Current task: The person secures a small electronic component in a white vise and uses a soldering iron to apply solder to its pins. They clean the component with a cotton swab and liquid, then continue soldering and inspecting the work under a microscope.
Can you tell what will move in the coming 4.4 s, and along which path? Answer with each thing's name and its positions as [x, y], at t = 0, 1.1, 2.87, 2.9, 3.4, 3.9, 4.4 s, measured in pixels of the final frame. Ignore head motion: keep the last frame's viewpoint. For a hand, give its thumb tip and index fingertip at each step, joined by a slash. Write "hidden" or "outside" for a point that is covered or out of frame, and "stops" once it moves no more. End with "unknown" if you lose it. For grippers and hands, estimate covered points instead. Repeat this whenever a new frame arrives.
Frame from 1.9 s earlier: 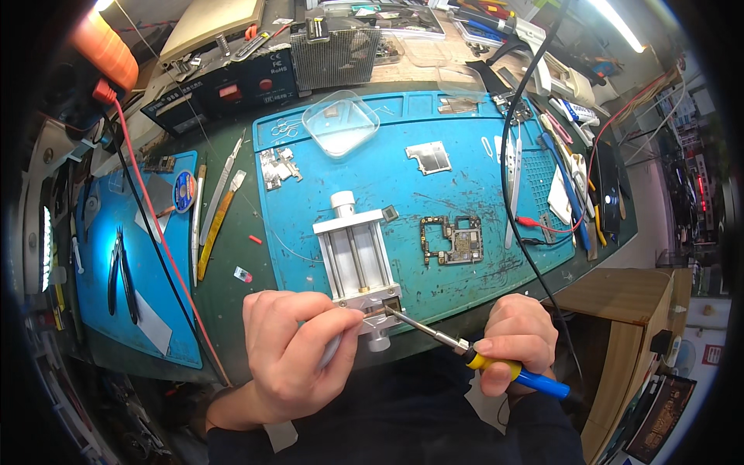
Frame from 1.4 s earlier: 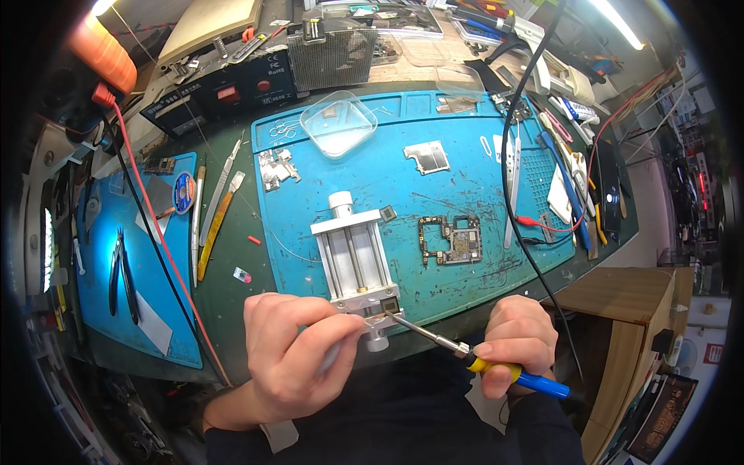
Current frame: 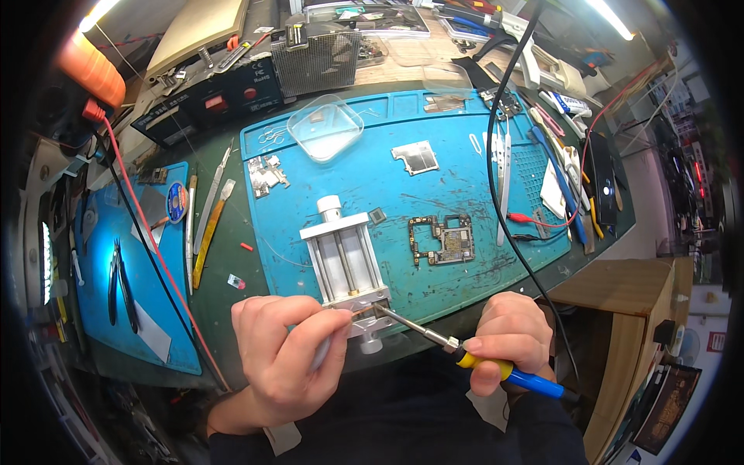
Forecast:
blue and yellow soldering iron: [474, 358] [475, 362] [473, 357] [474, 358] [506, 343] hidden hidden
orange-labelled spool of desoldering wick: [319, 351] [318, 354] [322, 353] [322, 354] [309, 364] [215, 310] [239, 309]
left hand: [335, 324]/[340, 315] [340, 328]/[344, 321] [342, 329]/[343, 320] [342, 329]/[344, 321] [337, 334]/[336, 331] [231, 302]/[225, 295] [242, 316]/[222, 286]
right hand: [473, 370]/[469, 343] [476, 374]/[470, 348] [478, 371]/[473, 343] [479, 371]/[473, 343] [532, 361]/[515, 328] unknown

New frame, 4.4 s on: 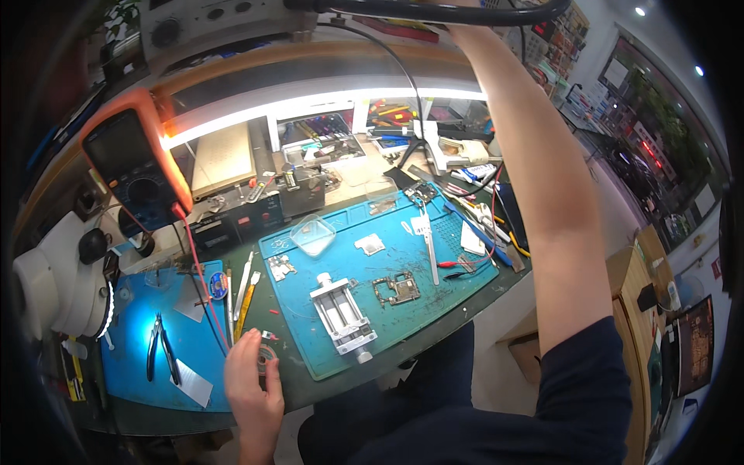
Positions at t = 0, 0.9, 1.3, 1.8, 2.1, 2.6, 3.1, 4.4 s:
cotton swab: hidden hidden hidden hidden hidden [426, 323] [372, 398] [382, 392]
small translucent squeeze bottle: hidden hidden hidden [70, 361] [70, 361] [70, 374] [321, 413] [343, 403]
left hand: [266, 364]/[252, 339] [191, 404]/[192, 402] [153, 436]/[137, 421] [127, 430]/[108, 428] [70, 375]/[56, 373] [71, 374]/[57, 360] [306, 419]/[317, 401] [335, 411]/[346, 395]
right hand: outside/[417, 12] [413, 122]/[403, 135] [488, 243]/[492, 240] [494, 238]/[494, 235] [503, 231]/[504, 229] [447, 329]/[441, 328] [387, 397]/[384, 399] [397, 391]/[391, 394]

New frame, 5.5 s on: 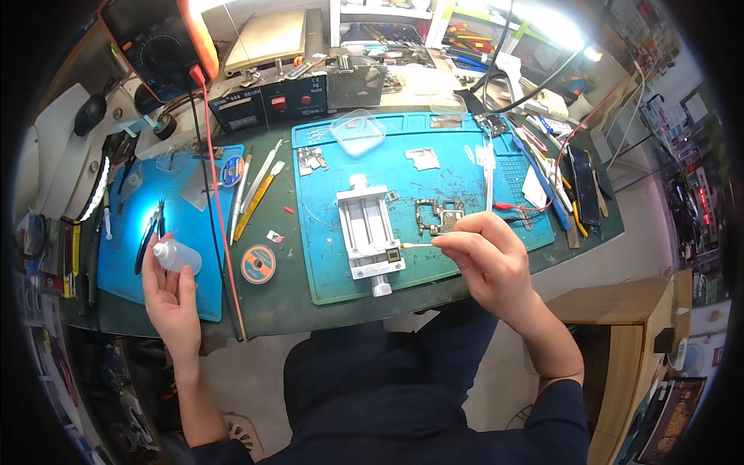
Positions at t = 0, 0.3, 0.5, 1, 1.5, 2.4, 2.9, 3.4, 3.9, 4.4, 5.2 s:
cotton swab: [425, 245] [441, 236] [447, 242] [453, 245] [430, 259] [417, 262] [419, 259] [418, 249] [406, 258] [413, 263] [421, 250]
left hand: [182, 269]/[152, 236] [177, 271]/[138, 243] [197, 324]/[161, 308] [345, 302]/[364, 283] [347, 309]/[311, 282] [358, 300]/[317, 265] stops
right hand: [449, 250]/[443, 240] [457, 239]/[456, 231] [459, 243]/[460, 235] [461, 245]/[464, 239] [450, 260]/[443, 247] [451, 258]/[430, 247] [450, 256]/[429, 244] [449, 252]/[431, 241] [444, 262]/[426, 247] [446, 263]/[427, 247] [455, 251]/[441, 238]

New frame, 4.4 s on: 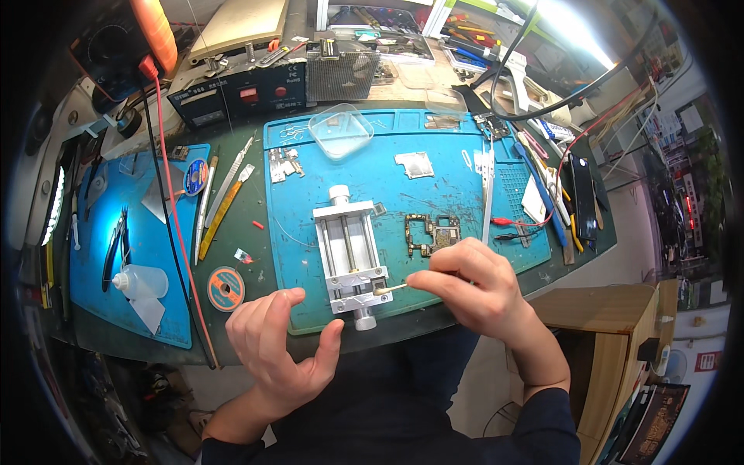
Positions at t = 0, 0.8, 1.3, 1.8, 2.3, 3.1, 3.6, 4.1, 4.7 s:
cotton swab: [401, 287] [411, 272] [393, 274] [389, 287] [494, 242] [499, 228] stops
right hand: [438, 286]/[419, 271] [448, 273]/[434, 260] [430, 277]/[414, 262] [428, 287]/[408, 276] [505, 248]/[504, 240] [507, 241]/[513, 234] stops

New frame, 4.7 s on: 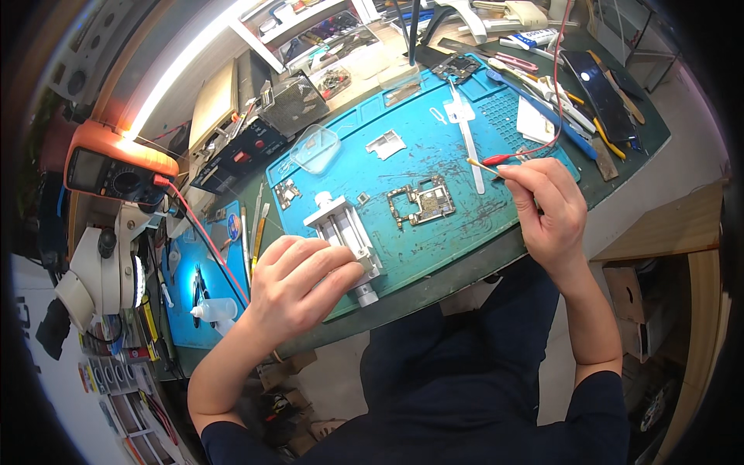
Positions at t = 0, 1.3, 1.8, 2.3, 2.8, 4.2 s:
small square chip: hidden [364, 267] [352, 271] stops
left hand: [346, 275]/[355, 266] [354, 298]/[365, 273] [346, 294]/[348, 275] [360, 311]/[372, 295] [361, 315]/[379, 292] [368, 317]/[383, 298]

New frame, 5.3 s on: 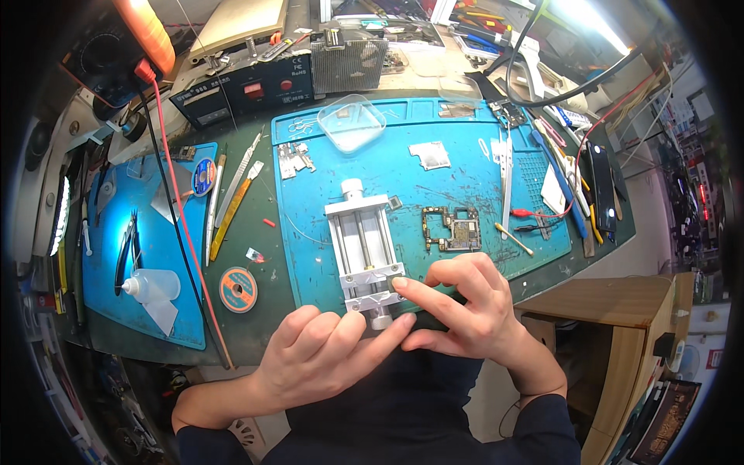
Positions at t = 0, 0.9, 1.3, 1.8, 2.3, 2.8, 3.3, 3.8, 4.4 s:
blue and yellow soldering iron: hidden hidden hidden hidden hidden hidden hidden [560, 262] [524, 275]
white metal vise: [365, 251] [365, 251] [365, 251] [367, 253] [375, 262] [375, 262] [375, 262] [375, 262] [344, 286]
small square chip: [393, 285] [394, 282] [393, 284] [398, 288] [398, 288] [398, 288] [398, 288] [398, 288] [383, 262]
left hand: [363, 339]/[392, 320] [358, 341]/[387, 325] [359, 340]/[386, 324] [354, 338]/[387, 319] [356, 328]/[375, 311] [366, 315]/[366, 289] [371, 318]/[323, 258] [319, 228]/[371, 182] [279, 311]/[307, 254]
right hand: [401, 341]/[401, 283] [402, 343]/[402, 283] [402, 341]/[402, 284] [484, 257]/[491, 236] [528, 229]/[527, 216] unknown

